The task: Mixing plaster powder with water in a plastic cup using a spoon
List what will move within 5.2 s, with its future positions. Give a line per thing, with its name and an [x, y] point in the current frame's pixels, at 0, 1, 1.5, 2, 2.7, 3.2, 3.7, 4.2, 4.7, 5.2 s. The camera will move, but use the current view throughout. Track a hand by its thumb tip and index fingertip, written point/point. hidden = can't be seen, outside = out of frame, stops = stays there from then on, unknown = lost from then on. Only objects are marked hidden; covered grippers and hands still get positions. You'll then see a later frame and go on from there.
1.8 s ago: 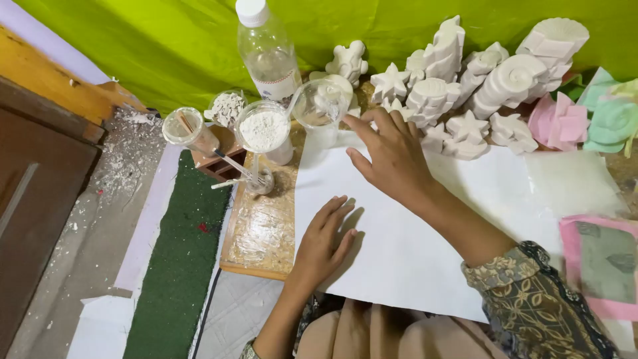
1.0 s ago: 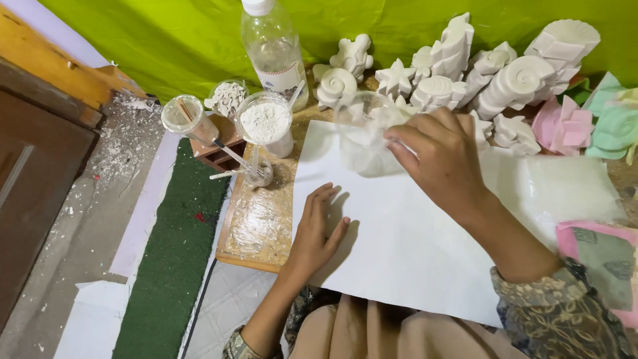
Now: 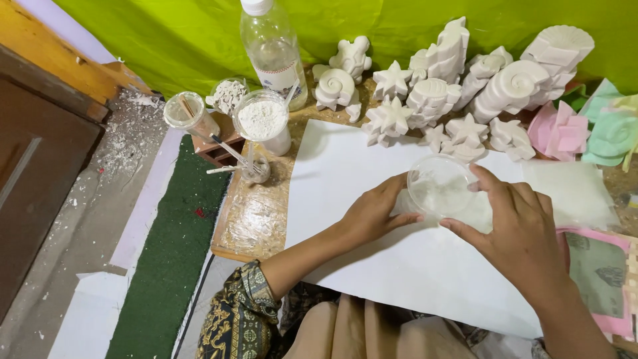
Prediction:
plastic cup of plaster powder: [263, 122] [263, 122] [263, 122] [268, 120] [316, 129] [351, 202] [359, 201] [358, 199] [361, 195] [363, 192]
clear plastic spoon: [290, 96] [290, 96] [290, 96] [290, 96] [355, 109] [390, 204] [393, 203] [392, 196] [404, 188] [397, 202]
left hand: [420, 218]/[413, 175] [287, 148]/[241, 85] [295, 124]/[253, 91] [239, 103]/[247, 110] [275, 92]/[264, 124] [336, 171]/[326, 185] [340, 169]/[342, 175] [362, 235]/[345, 168] [374, 221]/[345, 165] [376, 220]/[349, 161]
right hand: [447, 223]/[477, 171] [356, 109]/[354, 60] [325, 109]/[319, 81] [293, 121]/[294, 117] [351, 127]/[344, 147] [383, 230]/[366, 216] [390, 228]/[381, 222] [398, 194]/[385, 195] [418, 188]/[410, 189] [414, 211]/[400, 207]

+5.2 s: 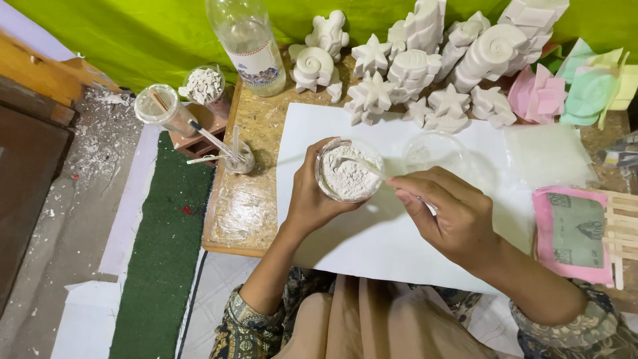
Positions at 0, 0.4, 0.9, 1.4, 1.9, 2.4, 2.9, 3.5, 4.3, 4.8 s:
plastic cup of plaster powder: [349, 172] [352, 170] [355, 169] [355, 167] [356, 167] [356, 167] [364, 168] [357, 162] [366, 168] [368, 165]
clear plastic spoon: [384, 177] [388, 189] [399, 185] [397, 186] [395, 185] [399, 183] [422, 174] [477, 176] [417, 175] [399, 182]
left hand: [365, 199]/[332, 142] [367, 196]/[333, 140] [372, 195]/[336, 140] [374, 191]/[336, 138] [375, 193]/[337, 138] [374, 193]/[336, 138] [382, 194]/[347, 139] [376, 187]/[340, 137] [383, 193]/[347, 137] [386, 189]/[350, 137]
right hand: [402, 185]/[387, 183] [407, 189]/[394, 195] [427, 185]/[409, 187] [422, 192]/[408, 190] [422, 195]/[406, 193] [429, 192]/[412, 191] [471, 177]/[447, 177] [514, 186]/[498, 183] [443, 195]/[434, 188] [424, 189]/[406, 192]

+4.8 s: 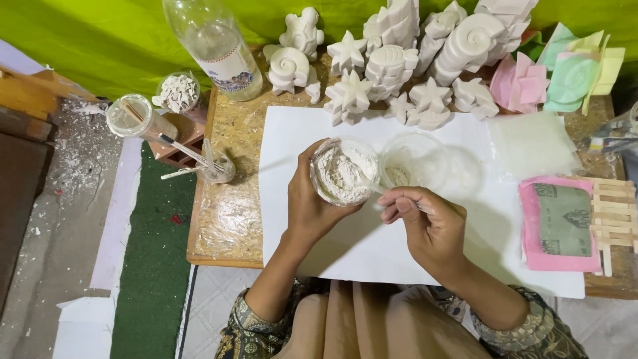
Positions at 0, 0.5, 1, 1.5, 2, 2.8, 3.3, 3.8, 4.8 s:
plastic cup of plaster powder: [344, 173] [344, 168] [346, 160] [343, 150] [339, 153] [341, 155] stops
clear plastic spoon: [377, 187] [382, 181] [391, 172] [431, 153] [460, 160] [392, 153] [377, 162] [372, 174] [389, 169]
left hand: [365, 196]/[324, 144] [365, 192]/[323, 138] [368, 186]/[326, 132] [366, 174]/[323, 122] [361, 178]/[320, 127] [362, 180]/[318, 127] [358, 181]/[314, 127] [360, 176]/[315, 129] [363, 180]/[318, 130]
right hand: [401, 196]/[384, 199] [407, 184]/[391, 186] [436, 175]/[413, 177] [480, 154]/[462, 155] [502, 167]/[481, 170] [437, 168]/[406, 164] [414, 183]/[389, 175] [391, 184]/[376, 180] [417, 178]/[397, 173]

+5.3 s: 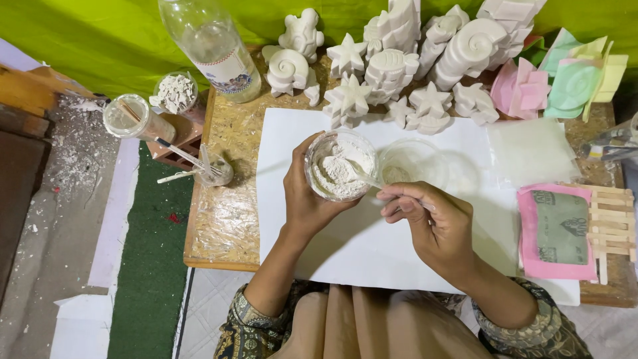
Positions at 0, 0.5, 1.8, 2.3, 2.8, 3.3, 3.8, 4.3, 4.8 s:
plastic cup of plaster powder: [340, 166] [341, 166] [341, 166] [319, 158] [304, 153] [309, 155] [319, 157] [322, 159] [334, 165]
clear plastic spoon: [373, 182] [394, 177] [410, 171] [441, 189] [439, 192] [424, 187] [429, 183] [431, 185] [459, 179]
left hand: [363, 190]/[318, 138] [363, 191]/[319, 137] [362, 189]/[317, 136] [344, 179]/[294, 132] [331, 171]/[280, 128] [337, 175]/[289, 130] [344, 179]/[298, 130] [344, 181]/[300, 132] [355, 191]/[311, 135]
right hand: [402, 195]/[384, 191] [427, 182]/[404, 179] [460, 174]/[434, 172] [490, 208]/[458, 198] [481, 200]/[452, 200] [440, 194]/[432, 189] [439, 190]/[435, 181] [445, 191]/[437, 187] [517, 189]/[508, 188]

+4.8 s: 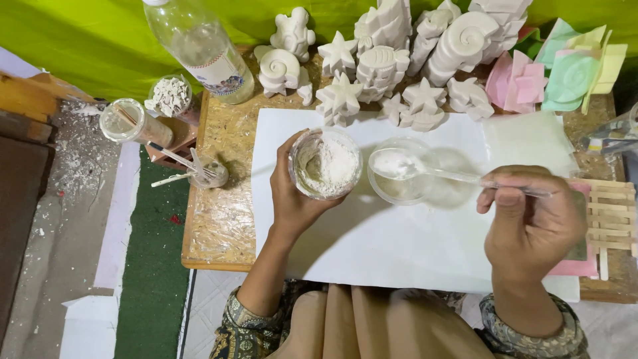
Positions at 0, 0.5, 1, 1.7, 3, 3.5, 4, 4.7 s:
plastic cup of plaster powder: [326, 164] [334, 169] [334, 168] [333, 169] [334, 170] [309, 163] [301, 164] [306, 165]
clear plastic spoon: [451, 176] [368, 187] [363, 187] [367, 182] [383, 177] [451, 177] [461, 176] [409, 177]
left hand: [348, 189]/[302, 134] [354, 192]/[310, 140] [355, 192]/[310, 140] [353, 193]/[308, 140] [354, 194]/[311, 140] [334, 187]/[284, 137] [327, 186]/[280, 137] [331, 189]/[285, 137]
right hand: [508, 185]/[500, 183] [378, 203]/[376, 207] [383, 204]/[373, 204] [398, 200]/[382, 199] [429, 181]/[410, 182] [501, 199]/[482, 195] [508, 190]/[492, 188] [418, 178]/[407, 176]

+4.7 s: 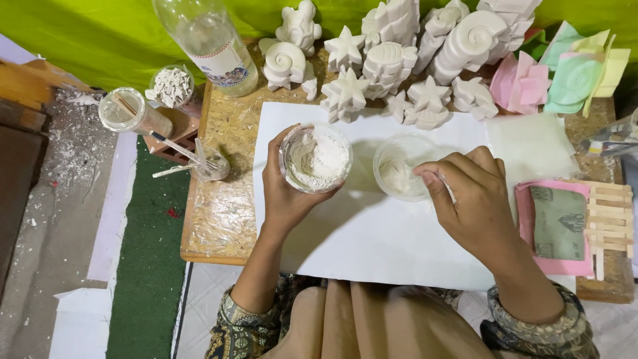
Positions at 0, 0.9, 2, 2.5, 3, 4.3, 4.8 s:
plastic cup of plaster powder: [315, 159] [323, 162] [315, 172] [270, 160] [260, 127] [219, 105] [211, 107]
clear plastic spoon: [419, 174] [471, 164] [329, 185] [285, 169] [278, 124] [229, 100] [219, 94]
clear plastic water bottle: [207, 44] [207, 44] [207, 44] [207, 44] [207, 44] [207, 44] [206, 26]
left hand: [340, 183]/[294, 130] [347, 188]/[304, 131] [337, 200]/[303, 139] [297, 182]/[252, 133] [287, 148]/[222, 109] [70, 30]/[44, 21] unknown
right hand: [427, 174]/[416, 173] [527, 154]/[504, 158] [363, 190]/[348, 192] [299, 181]/[314, 121] [268, 157]/[284, 118] [219, 144]/[237, 89] [265, 137]/[278, 82]

